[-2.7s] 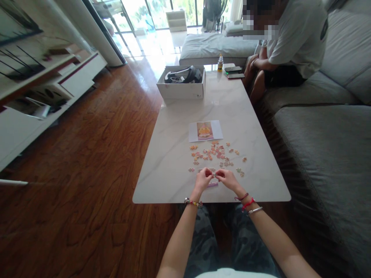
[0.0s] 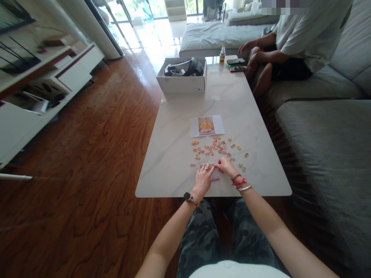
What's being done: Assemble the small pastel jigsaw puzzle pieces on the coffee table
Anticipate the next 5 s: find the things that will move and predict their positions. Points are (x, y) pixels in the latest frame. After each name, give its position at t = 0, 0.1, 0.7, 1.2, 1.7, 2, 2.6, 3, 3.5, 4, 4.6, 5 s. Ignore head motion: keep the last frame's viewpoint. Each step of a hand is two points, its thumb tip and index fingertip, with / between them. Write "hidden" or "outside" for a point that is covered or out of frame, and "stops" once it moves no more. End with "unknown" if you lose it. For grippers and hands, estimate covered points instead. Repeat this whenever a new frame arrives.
small grey-green puzzle piece: hidden hidden (233, 152) (221, 161) (218, 166) (218, 165) (232, 160) hidden hidden hidden hidden hidden
small grey-green puzzle piece: hidden hidden hidden hidden hidden hidden hidden (225, 163) (217, 164) (216, 163) (227, 159) hidden
right hand: (214, 166)/(218, 170) (214, 167)/(218, 170) (231, 154)/(231, 154) (220, 161)/(219, 160) (219, 166)/(218, 167) (218, 166)/(217, 167) (231, 166)/(229, 163) (227, 167)/(226, 164) (221, 165)/(216, 165) (219, 163)/(214, 163) (231, 162)/(226, 159) (235, 172)/(233, 170)

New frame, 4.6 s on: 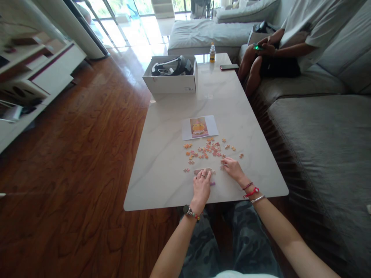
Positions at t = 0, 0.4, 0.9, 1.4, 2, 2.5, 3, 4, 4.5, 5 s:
small grey-green puzzle piece: hidden (229, 171) (214, 169) (214, 168) (212, 168) (212, 168) (213, 168) hidden hidden hidden
small pastel puzzle piece: hidden hidden hidden hidden hidden hidden hidden hidden (222, 157) (212, 168)
left hand: (206, 181)/(211, 173) (206, 181)/(211, 173) (206, 182)/(211, 173) (206, 181)/(211, 173) (207, 181)/(211, 173) (207, 181)/(212, 171) (206, 181)/(212, 171) (220, 170)/(222, 169) (214, 174)/(214, 170) (208, 180)/(211, 171)
right hand: (227, 165)/(222, 162) (231, 176)/(229, 173) (216, 169)/(213, 168) (216, 168)/(213, 168) (213, 169)/(213, 169) (212, 168)/(212, 169) (213, 168)/(212, 168) (234, 170)/(234, 170) (223, 163)/(221, 160) (213, 167)/(212, 168)

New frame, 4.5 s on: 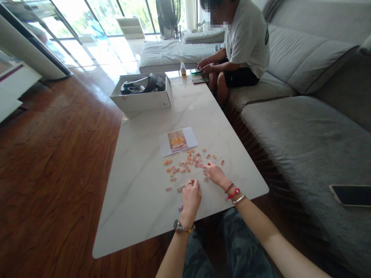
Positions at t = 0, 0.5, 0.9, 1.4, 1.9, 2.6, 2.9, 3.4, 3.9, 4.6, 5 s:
small pastel puzzle piece: (205, 168) (196, 182) (196, 181) (203, 178) (193, 180) (194, 182) (194, 182) (195, 181) (196, 183) (196, 184) hidden
left hand: (198, 188)/(198, 184) (193, 196)/(195, 185) (193, 196)/(195, 185) (192, 192)/(195, 185) (193, 195)/(195, 185) (191, 196)/(195, 185) (191, 197)/(195, 185) (191, 195)/(195, 184) (195, 195)/(197, 185) (190, 196)/(195, 184) (191, 188)/(194, 187)
right hand: (206, 174)/(204, 171) (197, 181)/(196, 182) (198, 181)/(196, 181) (205, 177)/(203, 178) (196, 180)/(192, 181) (197, 178)/(194, 181) (197, 179)/(193, 181) (197, 179)/(194, 180) (199, 187)/(196, 185) (200, 179)/(198, 177) (198, 181)/(196, 182)

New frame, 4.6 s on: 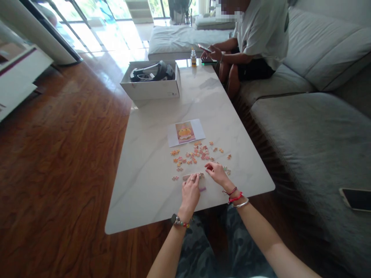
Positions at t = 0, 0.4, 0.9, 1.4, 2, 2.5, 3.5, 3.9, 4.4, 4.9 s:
small pastel puzzle piece: hidden hidden (217, 164) (205, 166) (211, 166) (200, 175) (201, 175) (202, 175) hidden hidden
small greenish puzzle piece: hidden hidden hidden hidden hidden hidden hidden hidden (222, 166) (234, 170)
left hand: (195, 185)/(200, 175) (197, 178)/(199, 177) (197, 176)/(198, 170) (204, 171)/(206, 165) (211, 169)/(212, 165) (196, 187)/(199, 178) (198, 187)/(202, 179) (199, 186)/(203, 178) (205, 175)/(207, 172) (220, 175)/(221, 169)
right hand: (206, 170)/(204, 168) (204, 172)/(202, 173) (218, 166)/(216, 166) (205, 171)/(204, 169) (212, 169)/(209, 170) (203, 175)/(199, 177) (205, 176)/(198, 170) (205, 174)/(199, 166) (226, 168)/(224, 169) (237, 171)/(235, 171)

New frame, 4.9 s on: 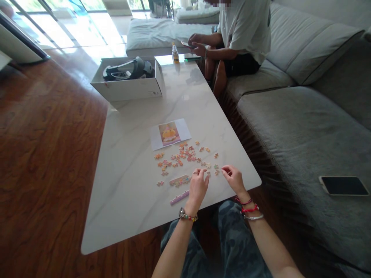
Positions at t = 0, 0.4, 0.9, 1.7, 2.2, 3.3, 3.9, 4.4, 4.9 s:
small greenish puzzle piece: (221, 170) (221, 170) (206, 167) (212, 164) (210, 167) (188, 175) hidden hidden hidden
left hand: (207, 176)/(207, 171) (205, 179)/(207, 174) (202, 172)/(203, 167) (194, 176)/(195, 171) (200, 175)/(201, 169) (181, 184)/(184, 180) (183, 183)/(185, 181) (203, 169)/(205, 165) (207, 169)/(208, 165)
right hand: (223, 171)/(222, 171) (222, 171)/(221, 171) (208, 168)/(207, 167) (212, 164)/(210, 164) (211, 168)/(211, 166) (191, 175)/(182, 174) (195, 169)/(188, 166) (212, 167)/(208, 160) (222, 164)/(219, 160)

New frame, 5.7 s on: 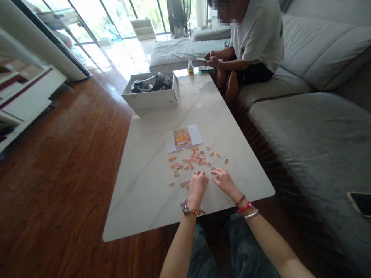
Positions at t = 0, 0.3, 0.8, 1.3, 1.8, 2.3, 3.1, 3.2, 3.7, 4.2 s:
small greenish puzzle piece: (212, 173) (206, 178) (198, 180) (220, 167) (207, 177) (216, 170) hidden hidden hidden hidden
small greenish puzzle piece: hidden hidden hidden hidden hidden hidden (219, 173) (217, 172) (212, 175) (196, 181)
left hand: (205, 180)/(205, 175) (204, 179)/(205, 179) (193, 183)/(192, 182) (199, 181)/(199, 179) (195, 180)/(196, 176) (204, 178)/(204, 175) (217, 180)/(217, 177) (217, 179)/(218, 178) (209, 179)/(210, 177) (196, 185)/(194, 181)
right hand: (213, 179)/(210, 174) (209, 180)/(207, 182) (201, 178)/(198, 179) (220, 168)/(220, 168) (209, 177)/(209, 178) (218, 171)/(217, 171) (226, 175)/(224, 174) (221, 178)/(218, 176) (215, 175)/(214, 172) (201, 178)/(198, 179)

